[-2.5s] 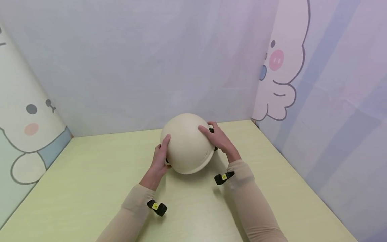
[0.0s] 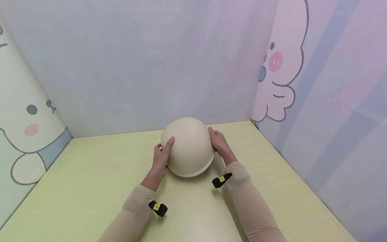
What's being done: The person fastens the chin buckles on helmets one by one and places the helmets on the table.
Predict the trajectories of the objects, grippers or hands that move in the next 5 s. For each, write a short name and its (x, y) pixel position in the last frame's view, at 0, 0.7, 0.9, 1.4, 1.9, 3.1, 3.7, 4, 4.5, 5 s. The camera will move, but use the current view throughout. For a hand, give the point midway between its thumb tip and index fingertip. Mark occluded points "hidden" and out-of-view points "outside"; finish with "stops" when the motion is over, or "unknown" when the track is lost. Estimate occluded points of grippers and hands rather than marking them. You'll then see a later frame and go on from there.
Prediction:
right hand: (209, 133) (203, 133) (201, 132) (202, 131) (206, 137) (198, 128) (192, 132) stops

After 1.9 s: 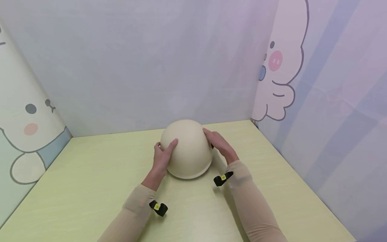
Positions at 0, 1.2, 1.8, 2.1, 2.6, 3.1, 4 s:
right hand: (205, 136) (198, 127) (192, 131) stops

